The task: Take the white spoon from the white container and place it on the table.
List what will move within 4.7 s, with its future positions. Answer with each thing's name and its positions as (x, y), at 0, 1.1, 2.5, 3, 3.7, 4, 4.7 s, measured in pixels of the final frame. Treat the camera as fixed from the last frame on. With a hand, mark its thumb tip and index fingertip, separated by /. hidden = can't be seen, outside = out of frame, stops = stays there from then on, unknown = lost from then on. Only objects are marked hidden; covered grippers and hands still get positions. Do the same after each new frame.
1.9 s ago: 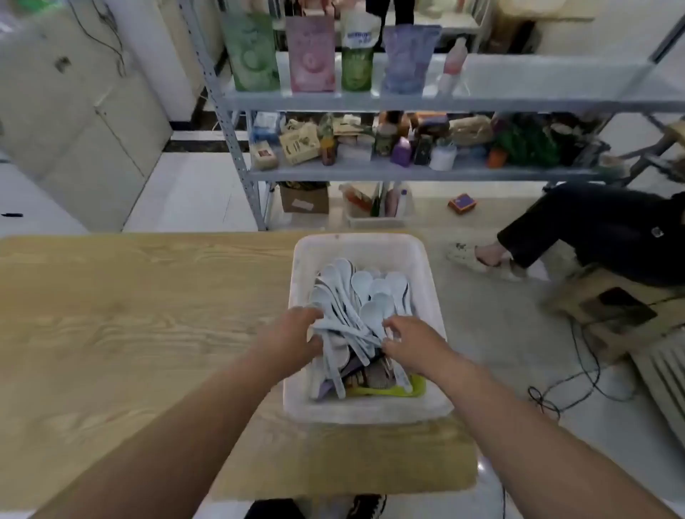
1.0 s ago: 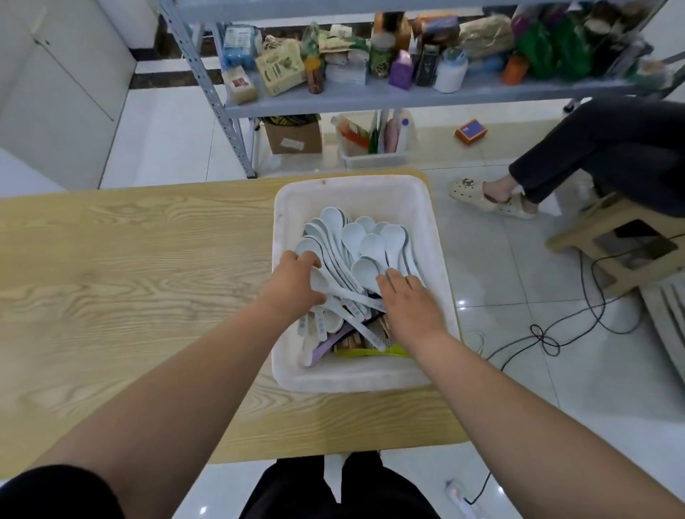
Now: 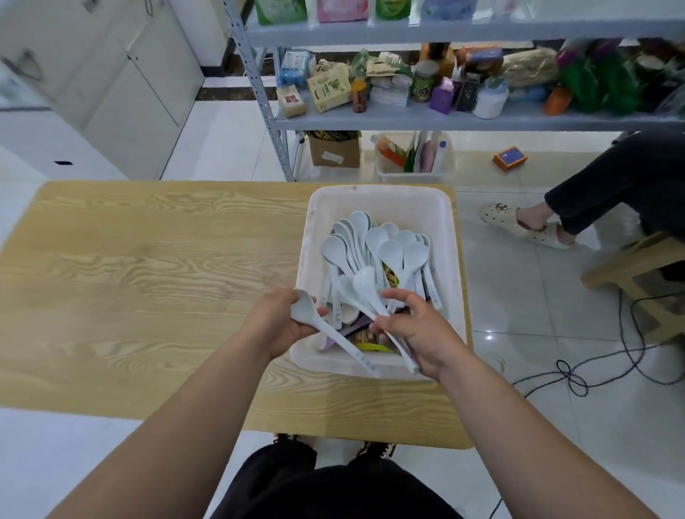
white plastic spoon: (330, 331) (51, 402) (15, 302) (0, 303) stops
pair of white spoons: (375, 310) (26, 401) (15, 292) (19, 298) stops
left hand: (299, 299)/(304, 297) (26, 413)/(48, 400) outside outside outside/(4, 365) (79, 391)/(96, 382) (298, 367)/(309, 359)
right hand: (374, 323)/(380, 295) (3, 420)/(17, 403) (11, 297)/(22, 286) outside/(11, 296) (45, 405)/(34, 397) (139, 400)/(128, 392) (335, 383)/(328, 377)

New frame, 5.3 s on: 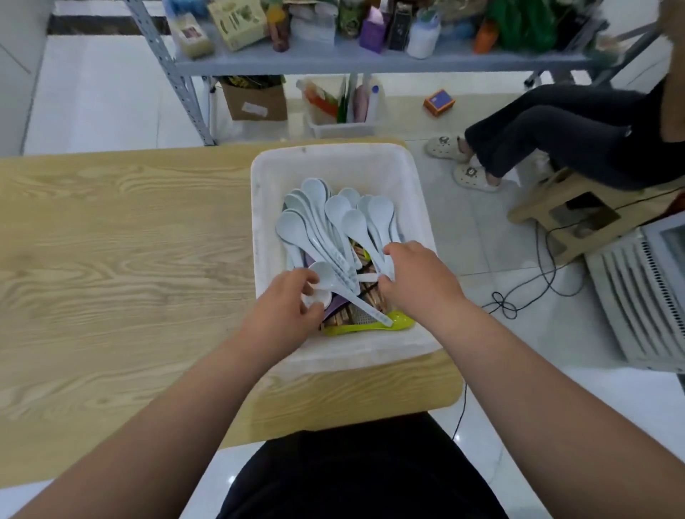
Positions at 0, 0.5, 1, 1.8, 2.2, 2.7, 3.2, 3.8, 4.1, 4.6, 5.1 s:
white plastic spoon: (346, 292) (351, 295) (332, 304) outside outside outside outside outside stops
pair of white spoons: (366, 241) (360, 230) (351, 269) outside outside outside outside outside outside stops
left hand: (318, 302)/(318, 282) (314, 277)/(319, 280) (305, 284)/(310, 285) outside outside outside outside outside outside outside outside
right hand: (384, 271)/(387, 252) (391, 259)/(383, 243) (376, 291)/(370, 283) outside outside outside outside outside outside outside outside

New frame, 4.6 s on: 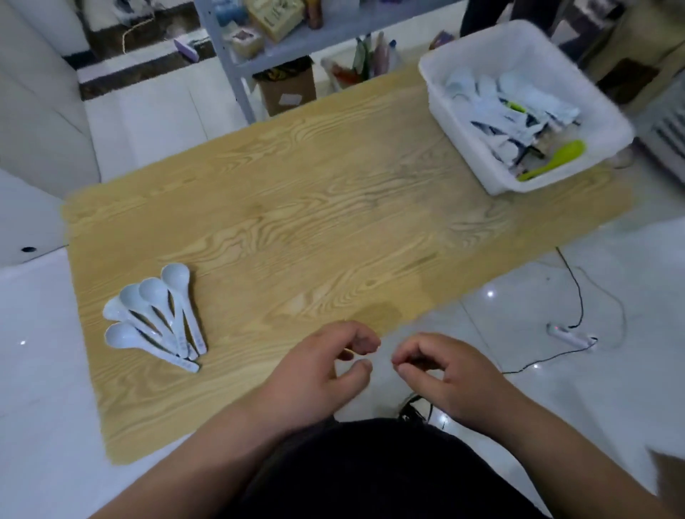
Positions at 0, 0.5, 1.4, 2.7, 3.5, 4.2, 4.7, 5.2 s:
white plastic spoon: hidden hidden (570, 70) (501, 102) (513, 99) (520, 112) (587, 141) (558, 275)
pair of white spoons: hidden hidden hidden (571, 54) (553, 73) (539, 84) (636, 112) (605, 250)
left hand: (370, 361)/(378, 347) (520, 304)/(536, 293) (626, 158)/(627, 148) (501, 119)/(481, 125) (511, 124)/(498, 126) (521, 137)/(505, 135) (582, 166)/(560, 158) (556, 279)/(521, 269)
right hand: (399, 371)/(395, 370) (551, 284)/(549, 283) (621, 137)/(626, 133) (550, 104)/(555, 107) (530, 114)/(520, 119) (524, 106)/(533, 101) (568, 154)/(573, 151) (531, 264)/(525, 264)

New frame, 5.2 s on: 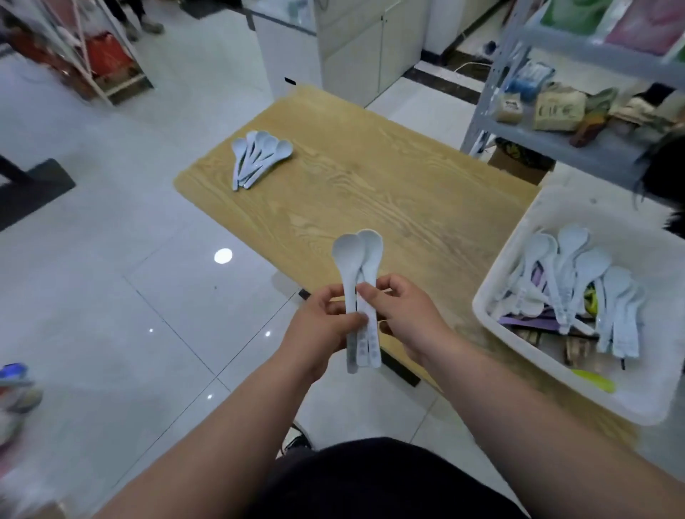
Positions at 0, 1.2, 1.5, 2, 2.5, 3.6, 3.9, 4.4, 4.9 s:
white plastic spoon: (349, 291) (236, 166) (218, 155) (229, 162) (229, 158) hidden hidden hidden hidden
pair of white spoons: (369, 289) (261, 174) (279, 180) (281, 180) (276, 171) stops
left hand: (364, 320)/(359, 291) (235, 175)/(242, 167) (217, 160)/(223, 155) (229, 167)/(224, 158) (223, 154)/(235, 148) (344, 302)/(354, 301) (387, 327)/(405, 333) (554, 342)/(565, 337) (544, 305)/(564, 298)
right hand: (358, 284)/(365, 293) (249, 168)/(248, 169) (268, 174)/(266, 174) (271, 170)/(274, 174) (258, 163)/(274, 168) (356, 331)/(355, 323) (442, 339)/(442, 331) (576, 362)/(574, 357) (588, 316)/(583, 314)

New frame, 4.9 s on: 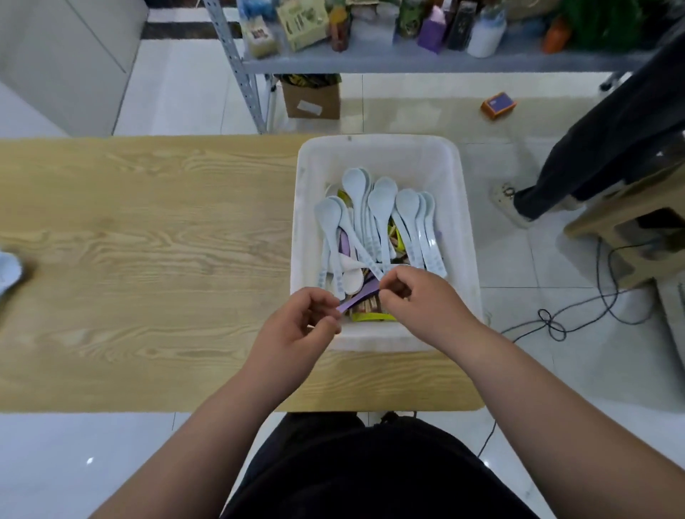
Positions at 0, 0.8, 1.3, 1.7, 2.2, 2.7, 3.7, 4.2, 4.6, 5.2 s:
white plastic spoon: (333, 240) (337, 230) (352, 270) (355, 304) (206, 372) (36, 454) outside outside outside outside
pair of white spoons: (382, 219) (379, 220) (412, 230) (387, 278) (237, 355) (45, 446) (10, 310) (10, 293) (14, 284) (7, 289)
left hand: (333, 321)/(341, 308) (336, 261)/(331, 237) (370, 283)/(365, 282) (365, 301)/(372, 292) (224, 387)/(218, 377) (56, 480)/(51, 460) outside outside outside outside
right hand: (382, 290)/(377, 292) (399, 254)/(386, 245) (434, 254)/(417, 236) (407, 316)/(387, 290) (269, 367)/(253, 360) (63, 492)/(73, 454) (9, 336)/(22, 321) outside/(22, 285) outside/(19, 280) outside/(6, 284)

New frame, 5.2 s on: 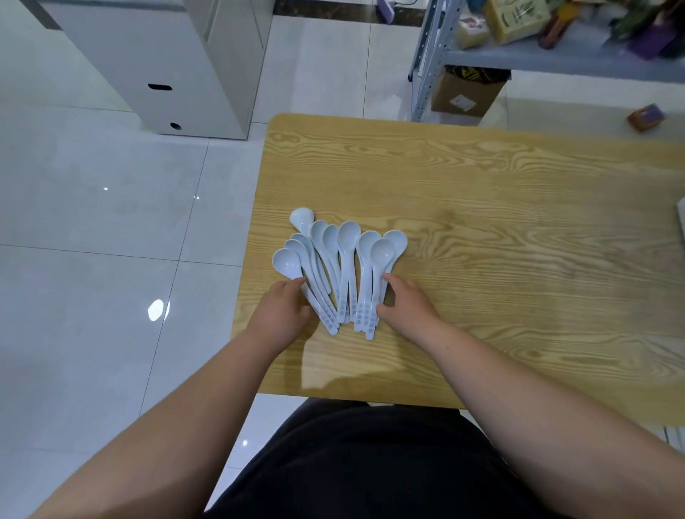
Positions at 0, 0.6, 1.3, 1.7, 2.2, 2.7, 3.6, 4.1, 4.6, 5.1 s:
left hand: (305, 307)/(303, 277) (492, 430)/(499, 414) outside outside outside outside outside outside outside outside
right hand: (381, 304)/(385, 271) (535, 434)/(535, 430) outside outside outside outside outside outside outside outside

